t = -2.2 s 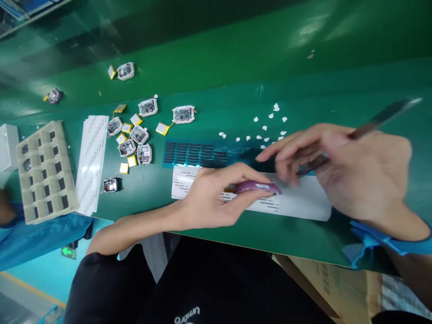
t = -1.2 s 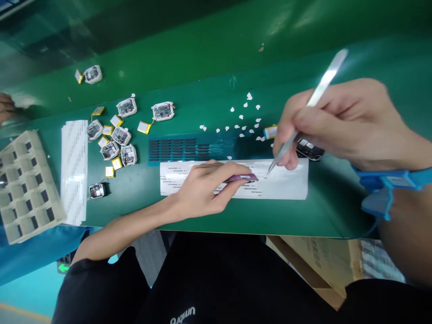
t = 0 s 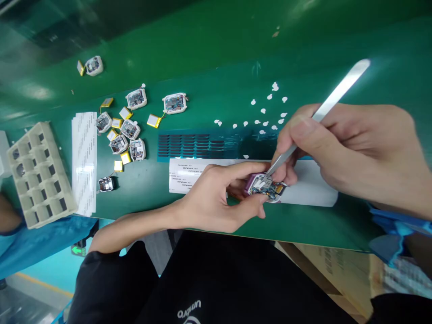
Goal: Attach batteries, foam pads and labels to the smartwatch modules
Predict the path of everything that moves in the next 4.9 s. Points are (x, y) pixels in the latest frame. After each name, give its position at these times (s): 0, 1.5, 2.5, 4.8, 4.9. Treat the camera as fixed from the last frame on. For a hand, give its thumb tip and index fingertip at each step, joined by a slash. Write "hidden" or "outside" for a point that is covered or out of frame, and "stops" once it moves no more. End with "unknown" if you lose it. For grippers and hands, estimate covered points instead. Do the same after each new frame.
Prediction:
metal tweezers: (317, 117) (351, 107) (316, 158) (293, 199) (300, 199)
purple smartwatch module with battery: (263, 187) (227, 146) (140, 121) (193, 145) (184, 142)
left hand: (330, 200)/(344, 179) (295, 143)/(309, 130) (232, 115)/(244, 115) (279, 142)/(269, 134) (275, 138)/(262, 130)
right hand: (343, 128)/(341, 158) (368, 110)/(346, 116) (351, 151)/(328, 134) (325, 178)/(302, 163) (326, 183)/(308, 166)

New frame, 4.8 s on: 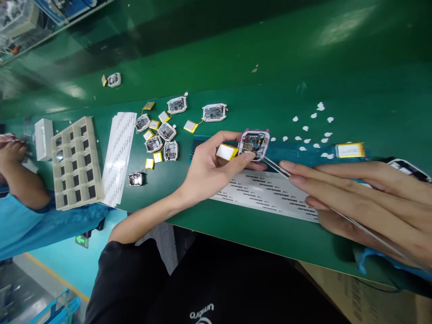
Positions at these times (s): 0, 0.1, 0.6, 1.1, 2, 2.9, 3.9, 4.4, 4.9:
metal tweezers: (334, 211) (342, 212) (295, 211) (356, 220) (318, 199) (295, 205) (301, 199) (326, 194) (336, 172)
purple smartwatch module with battery: (254, 145) (244, 141) (174, 61) (171, 69) stops
white smartwatch module with battery: (214, 112) (214, 112) (214, 112) (209, 121) (282, 176) (283, 167) (287, 168) (289, 167) (274, 166)
left hand: (322, 153)/(310, 144) (320, 148)/(302, 139) (274, 97)/(273, 82) (303, 118)/(288, 115) (333, 170)/(369, 161) (330, 180)/(363, 155) (332, 185)/(366, 155) (335, 177)/(358, 156) (340, 167)/(346, 154)
right hand: (369, 195)/(358, 175) (370, 200)/(365, 179) (362, 184)/(358, 177) (389, 187)/(387, 174) (357, 174)/(362, 157) (354, 178)/(344, 163) (365, 177)/(348, 173) (385, 167)/(368, 166) (388, 149)/(381, 135)

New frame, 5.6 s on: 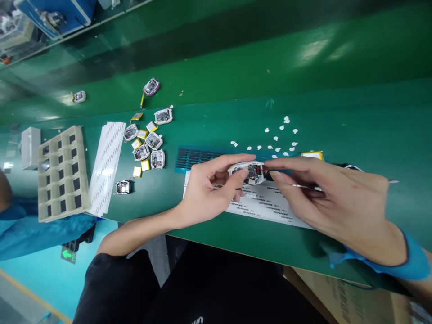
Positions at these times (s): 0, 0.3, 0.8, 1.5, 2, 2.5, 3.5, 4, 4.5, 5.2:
metal tweezers: (302, 186) (302, 187) (331, 200) (313, 227) (313, 206) (309, 190) (302, 209) (301, 203) (323, 176) (300, 164)
white smartwatch module with battery: (248, 173) (246, 172) (253, 181) (249, 187) (255, 184) (248, 192) (250, 187) (250, 191) (257, 188) (258, 209)
left hand: (309, 170)/(318, 161) (305, 170)/(317, 162) (312, 177)/(325, 172) (316, 181)/(326, 178) (309, 186)/(323, 186) (317, 187)/(320, 191) (313, 181)/(309, 179) (313, 188)/(308, 192) (332, 207)/(333, 196) (325, 224)/(324, 217)
right hand: (330, 171)/(329, 166) (322, 176)/(328, 175) (344, 183)/(339, 185) (343, 198)/(324, 194) (326, 189)/(326, 192) (328, 178)/(328, 181) (348, 189)/(322, 173) (330, 187)/(310, 176) (340, 177)/(333, 185) (354, 176)/(379, 199)

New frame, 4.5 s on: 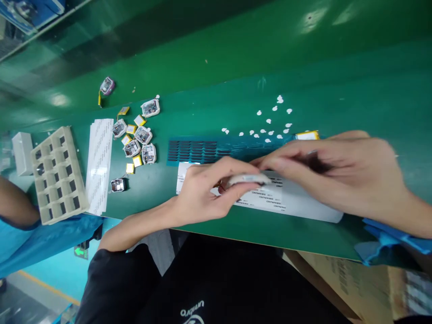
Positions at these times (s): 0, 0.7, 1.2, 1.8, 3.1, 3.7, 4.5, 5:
metal tweezers: (315, 163) (293, 153) (293, 151) (326, 136) (334, 136) (284, 178) (320, 192) (297, 198)
white smartwatch module with battery: (248, 181) (254, 201) (255, 196) (254, 191) (242, 161) (223, 175) (192, 146) (202, 146)
left hand: (324, 194)/(325, 182) (320, 211)/(319, 204) (320, 208)/(331, 195) (316, 206)/(337, 179) (292, 161)/(306, 147) (288, 166)/(287, 163) (278, 132)/(278, 141) (283, 140)/(263, 149)
right hand: (331, 162)/(325, 171) (346, 160)/(374, 181) (347, 168)/(355, 189) (346, 145)/(337, 172) (349, 133)/(335, 150) (317, 160)/(297, 154) (347, 174)/(339, 158) unknown

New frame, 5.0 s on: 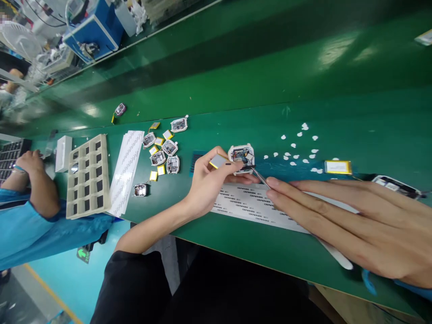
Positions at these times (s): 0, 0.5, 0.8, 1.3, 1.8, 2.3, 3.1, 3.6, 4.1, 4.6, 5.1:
metal tweezers: (324, 216) (302, 218) (305, 212) (317, 213) (257, 209) (242, 191) (316, 225) (315, 227) (301, 212) (307, 203) (299, 206)
white smartwatch module with battery: (242, 157) (246, 155) (247, 154) (239, 152) (159, 106) (180, 109) stops
purple smartwatch module with battery: hidden hidden hidden hidden (430, 33) (328, 47) (268, 202) (268, 191) (270, 187) (265, 191) (265, 194)
left hand: (310, 159)/(287, 165) (314, 160)/(293, 169) (317, 155)/(294, 165) (316, 158)/(291, 165) (262, 92)/(262, 82) outside (344, 185)/(350, 176) (333, 187)/(350, 178) (333, 185)/(349, 179) (323, 189)/(339, 194) (330, 190)/(338, 194)

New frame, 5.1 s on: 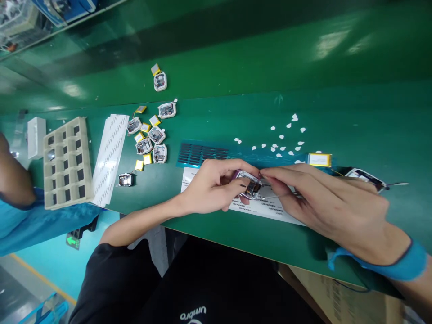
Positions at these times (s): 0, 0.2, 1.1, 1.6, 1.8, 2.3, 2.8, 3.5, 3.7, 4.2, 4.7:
metal tweezers: (283, 195) (302, 179) (294, 196) (291, 219) (283, 217) (285, 226) (325, 193) (351, 146) (335, 145) (328, 143) (390, 119)
purple smartwatch module with battery: (248, 184) (247, 178) (248, 180) (253, 179) (251, 178) (252, 179) (255, 185) (265, 195) (267, 192) (269, 187) (265, 186)
left hand: (314, 180)/(321, 184) (311, 175)/(324, 172) (313, 174)/(325, 162) (317, 181)/(333, 163) (321, 179)/(327, 170) (324, 184)/(318, 177) (325, 191)/(316, 186) (324, 206)/(330, 202) (324, 205)/(332, 199) (325, 202)/(337, 192) (331, 195)/(339, 195)
right hand: (335, 177)/(325, 170) (346, 164)/(335, 154) (353, 170)/(329, 165) (337, 180)/(329, 165) (332, 179)/(323, 164) (343, 185)/(329, 166) (324, 179)/(324, 181) (390, 139)/(362, 178) (375, 141)/(354, 175) (355, 169)/(354, 179) (401, 132)/(379, 157)

